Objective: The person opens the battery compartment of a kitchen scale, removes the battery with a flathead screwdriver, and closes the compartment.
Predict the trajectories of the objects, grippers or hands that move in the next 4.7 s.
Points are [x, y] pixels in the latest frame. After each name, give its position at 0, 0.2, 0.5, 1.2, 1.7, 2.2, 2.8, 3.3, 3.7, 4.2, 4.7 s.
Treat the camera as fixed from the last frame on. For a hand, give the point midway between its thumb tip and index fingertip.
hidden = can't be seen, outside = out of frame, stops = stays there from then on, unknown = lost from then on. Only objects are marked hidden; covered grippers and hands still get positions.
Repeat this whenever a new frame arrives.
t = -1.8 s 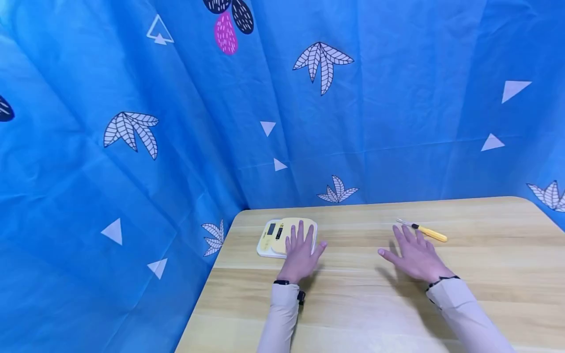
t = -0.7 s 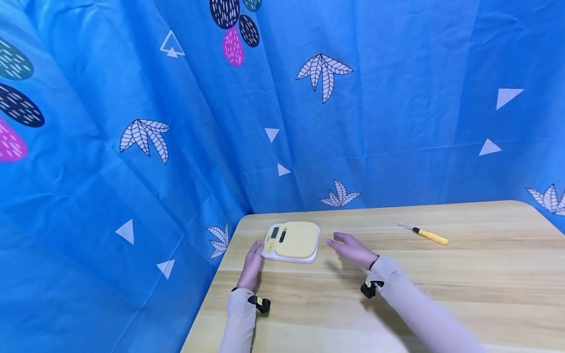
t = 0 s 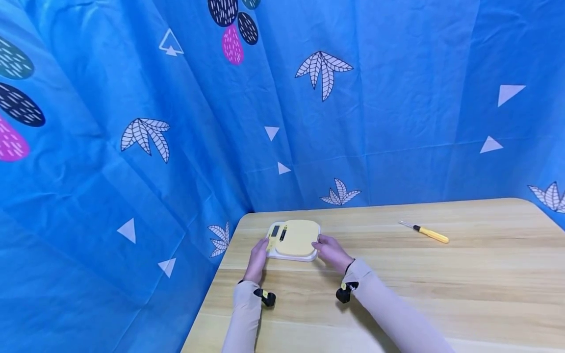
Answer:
yellow and white kitchen scale: [292, 240] [293, 239] [295, 241] [309, 250] [324, 256] [326, 257] [327, 258] [327, 260] [328, 264] [341, 266] [355, 266]
left hand: [260, 240] [263, 240] [265, 242] [281, 267] [300, 279] [295, 272] [296, 251] [301, 257] [302, 265] [316, 276] [330, 286]
right hand: [312, 241] [310, 243] [311, 246] [329, 246] [345, 248] [355, 247] [355, 258] [353, 258] [356, 256] [366, 247] [372, 244]

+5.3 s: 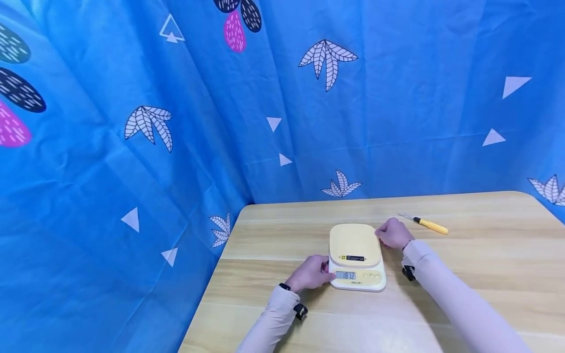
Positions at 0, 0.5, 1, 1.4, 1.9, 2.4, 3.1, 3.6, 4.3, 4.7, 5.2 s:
yellow and white kitchen scale: [357, 256] [358, 256] [357, 257] [358, 257] [363, 257] [368, 258] stops
left hand: [332, 276] [332, 279] [333, 279] [333, 278] [339, 278] [344, 279] [335, 258] [335, 250] [342, 250] stops
right hand: [374, 238] [378, 240] [381, 240] [381, 239] [387, 239] [391, 242] [397, 247] [395, 246] [389, 248] stops

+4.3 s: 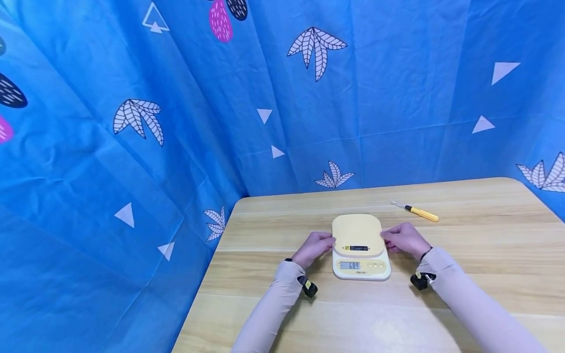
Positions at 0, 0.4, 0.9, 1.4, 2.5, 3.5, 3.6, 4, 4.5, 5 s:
yellow and white kitchen scale: [360, 246] [360, 246] [360, 246] [359, 243] [359, 231] [361, 243] [361, 247] [362, 254] stops
left hand: [334, 240] [334, 238] [333, 236] [330, 235] [329, 228] [328, 250] [328, 252] [328, 261] [329, 270] [331, 268]
right hand: [380, 237] [380, 235] [381, 235] [379, 233] [383, 219] [390, 250] [392, 253] [393, 265] [397, 274] [396, 272]

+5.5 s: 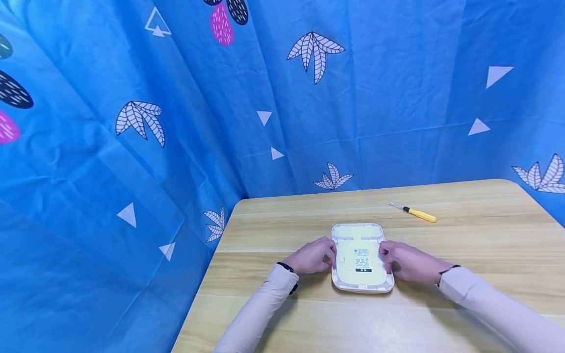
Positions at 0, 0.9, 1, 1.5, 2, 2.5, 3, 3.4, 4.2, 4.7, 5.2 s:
small white battery cover: [349, 259] [349, 259] [349, 259] [349, 259] [349, 259] [349, 258] [349, 259] [348, 262] [355, 264] [361, 263] [366, 262]
left hand: [330, 270] [328, 248] [326, 243] [324, 229] [328, 230] [333, 230] [333, 232] [327, 236] [322, 248] [324, 253] [327, 256]
right hand: [389, 274] [387, 264] [386, 262] [390, 268] [387, 273] [386, 277] [387, 277] [390, 274] [396, 261] [396, 250] [392, 241]

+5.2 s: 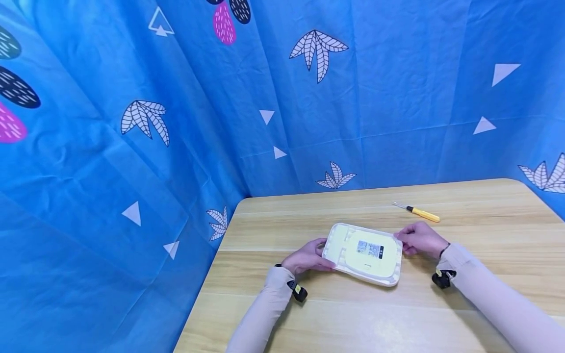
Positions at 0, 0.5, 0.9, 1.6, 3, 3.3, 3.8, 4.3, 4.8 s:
right hand: [394, 240] [391, 234] [388, 231] [388, 231] [383, 224] [373, 239] [369, 262] [374, 264] [375, 268]

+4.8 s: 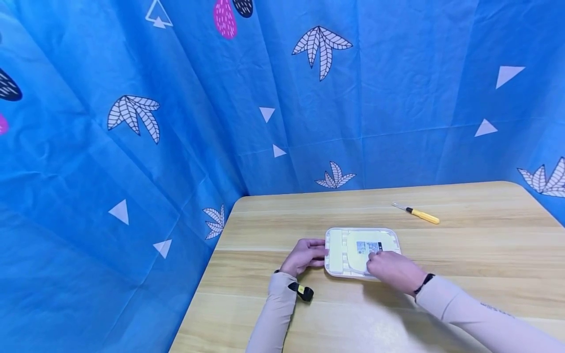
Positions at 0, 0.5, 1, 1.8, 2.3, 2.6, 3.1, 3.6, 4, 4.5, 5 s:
small white battery cover: [370, 261] [369, 261] [370, 257] [378, 252] [390, 250] [398, 254] [419, 261] [428, 273] stops
right hand: [376, 270] [376, 271] [374, 267] [376, 256] [392, 250] [402, 253] [424, 262] [433, 275] [436, 282] stops

